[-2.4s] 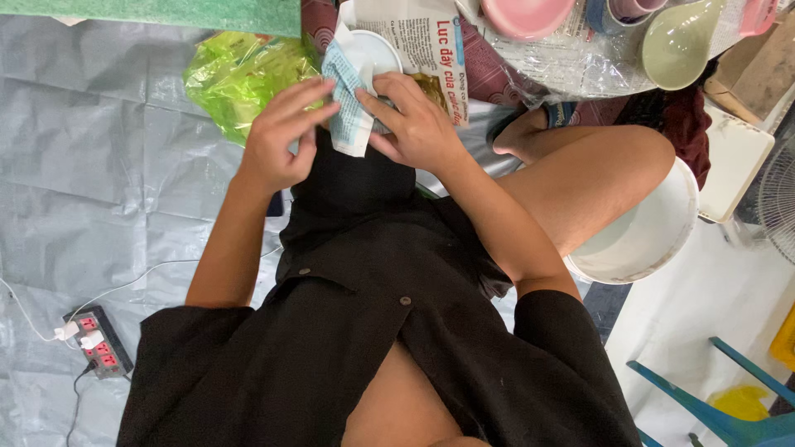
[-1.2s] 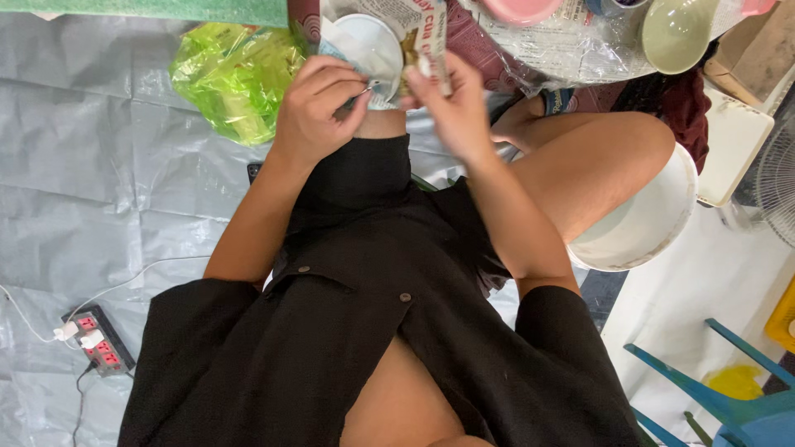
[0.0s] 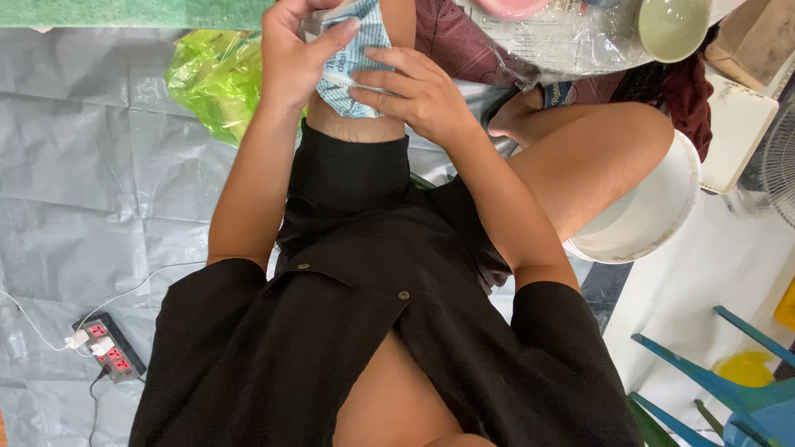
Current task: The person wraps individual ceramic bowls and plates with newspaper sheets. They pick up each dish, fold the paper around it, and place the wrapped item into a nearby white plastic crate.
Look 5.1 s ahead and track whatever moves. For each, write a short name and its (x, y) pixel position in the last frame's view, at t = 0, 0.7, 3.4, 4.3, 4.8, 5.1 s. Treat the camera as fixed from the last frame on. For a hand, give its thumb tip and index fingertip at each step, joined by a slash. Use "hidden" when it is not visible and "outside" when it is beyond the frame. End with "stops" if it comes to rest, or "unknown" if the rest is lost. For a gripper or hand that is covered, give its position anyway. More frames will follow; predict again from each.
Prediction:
newspaper sheet with blue panel and red headline: (352, 60) (369, 50) hidden hidden hidden hidden
left hand: (354, 29)/(343, 9) (349, 52)/(359, 36) (608, 18)/outside outside unknown
right hand: (379, 106)/(355, 92) (375, 83)/(365, 65) outside (261, 112)/outside (301, 33)/outside (335, 40)/outside

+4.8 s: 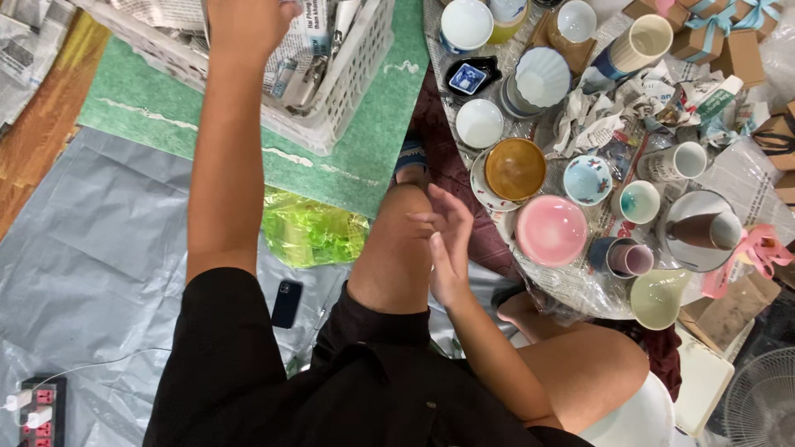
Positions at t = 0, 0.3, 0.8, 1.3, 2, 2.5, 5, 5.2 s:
large newspaper sheet with blue panels: (334, 117) (373, 171) (441, 266) (502, 307) (533, 362) (514, 317) (459, 262) (428, 256)
pink ceramic plate: (551, 230) (551, 230) (551, 230) (551, 230) (551, 230) (551, 230) (600, 279) (603, 302)
right hand: (433, 238)/(446, 195) (447, 243)/(459, 208) (462, 317)/(471, 250) (539, 331)/(546, 327) (602, 395)/(605, 389) (657, 364)/(593, 328) (628, 280)/(626, 262) (617, 308)/(603, 280)

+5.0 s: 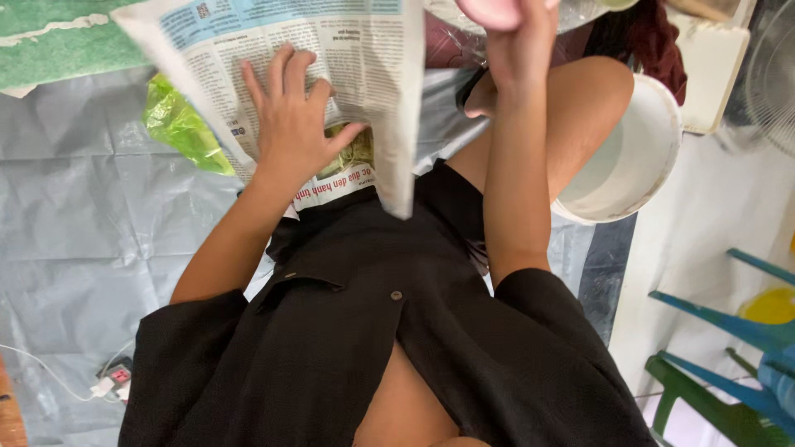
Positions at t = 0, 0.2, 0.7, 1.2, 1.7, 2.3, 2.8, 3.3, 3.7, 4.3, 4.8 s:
large newspaper sheet with blue panels: (311, 81) (268, 91) (191, 95) (252, 109) (251, 139) (270, 118) (269, 119) (318, 125) (308, 135) (289, 128) (299, 129)
pink ceramic plate: (497, 10) (487, 29) (263, 87) (368, 59) (302, 101) (306, 106) (293, 108) (292, 110) (302, 129) (289, 162) (290, 160)
left hand: (358, 129)/(328, 92) (338, 114)/(337, 82) (347, 128)/(345, 97) (330, 163)/(332, 127) (165, 108)/(110, 86) (278, 166)/(277, 141) (253, 92)/(163, 43) (253, 95)/(238, 60) (257, 107)/(265, 87) (286, 79)/(262, 50) (281, 70)/(283, 63)
right hand: outside (506, 28)/(484, 1) (304, 114)/(296, 95) (390, 80)/(381, 67) (328, 97)/(339, 66) (322, 102)/(331, 75) (315, 107)/(331, 70) (363, 85)/(405, 44) (335, 126)/(330, 109) (294, 211)/(284, 146) (362, 162)/(341, 165)

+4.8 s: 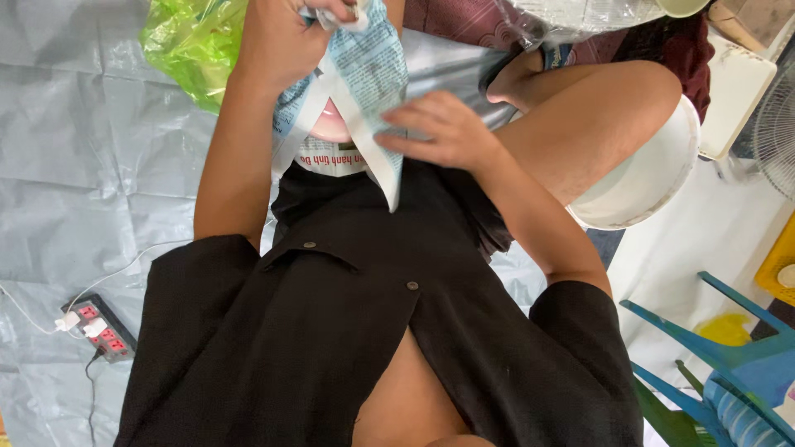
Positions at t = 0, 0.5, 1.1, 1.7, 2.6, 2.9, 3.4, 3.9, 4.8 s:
large newspaper sheet with blue panels: (348, 87) (334, 90) (313, 91) (315, 72) (320, 59) (315, 52) (330, 61) (333, 14) hidden
left hand: (340, 18)/(346, 10) (337, 38)/(350, 25) (273, 102)/(266, 77) (361, 128)/(326, 117) (355, 124)/(334, 102) (326, 98)/(332, 91) (347, 129)/(347, 114) (362, 108)/(362, 77) (581, 76)/(634, 58)
right hand: (405, 135)/(386, 134) (342, 106)/(346, 65) (343, 91)/(321, 27) (340, 81)/(311, 18) (342, 133)/(328, 27) (343, 118)/(316, 38) (367, 141)/(326, 102) (390, 61)/(352, 49) unknown

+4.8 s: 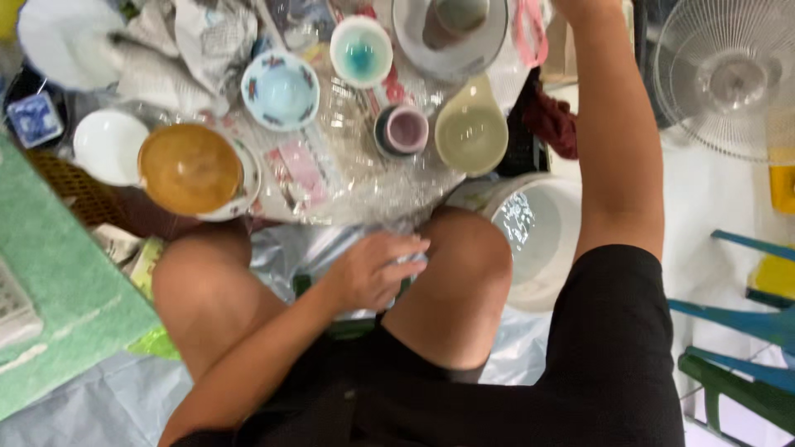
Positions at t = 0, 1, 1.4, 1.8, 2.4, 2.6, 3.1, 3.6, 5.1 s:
small newspaper piece with photos: hidden hidden hidden hidden outside outside (278, 397) (319, 356) (344, 318)
left hand: (404, 267)/(422, 263) (393, 264)/(404, 249) (284, 346)/(279, 330) outside outside outside (209, 430)/(196, 446) (265, 394)/(264, 394) (311, 340)/(302, 323)

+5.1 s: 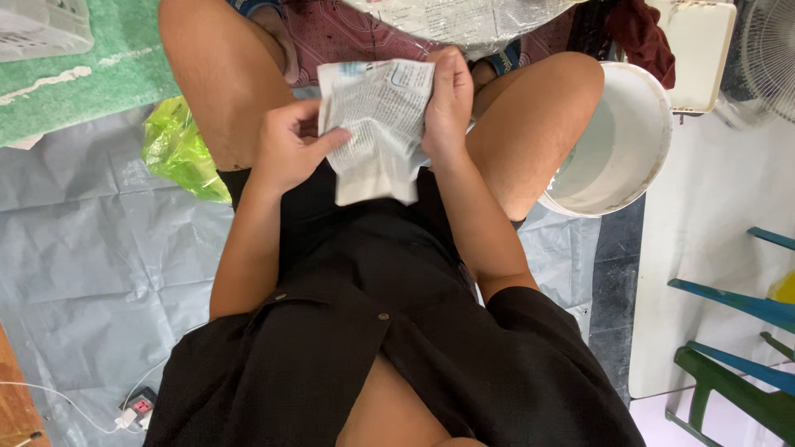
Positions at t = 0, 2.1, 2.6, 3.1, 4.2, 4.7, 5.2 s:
small newspaper piece with photos: (375, 127) (158, 238) (222, 196) (265, 206) (281, 185) (267, 164) (279, 186)
pink marbled cup: hidden hidden hidden outside (273, 122) (280, 113) (290, 112)
left hand: (340, 132)/(336, 114) (190, 128)/(189, 132) (159, 134)/(166, 121) (259, 100)/(237, 113) (242, 79)/(246, 80) (270, 146)/(243, 89) (269, 139)/(248, 100)

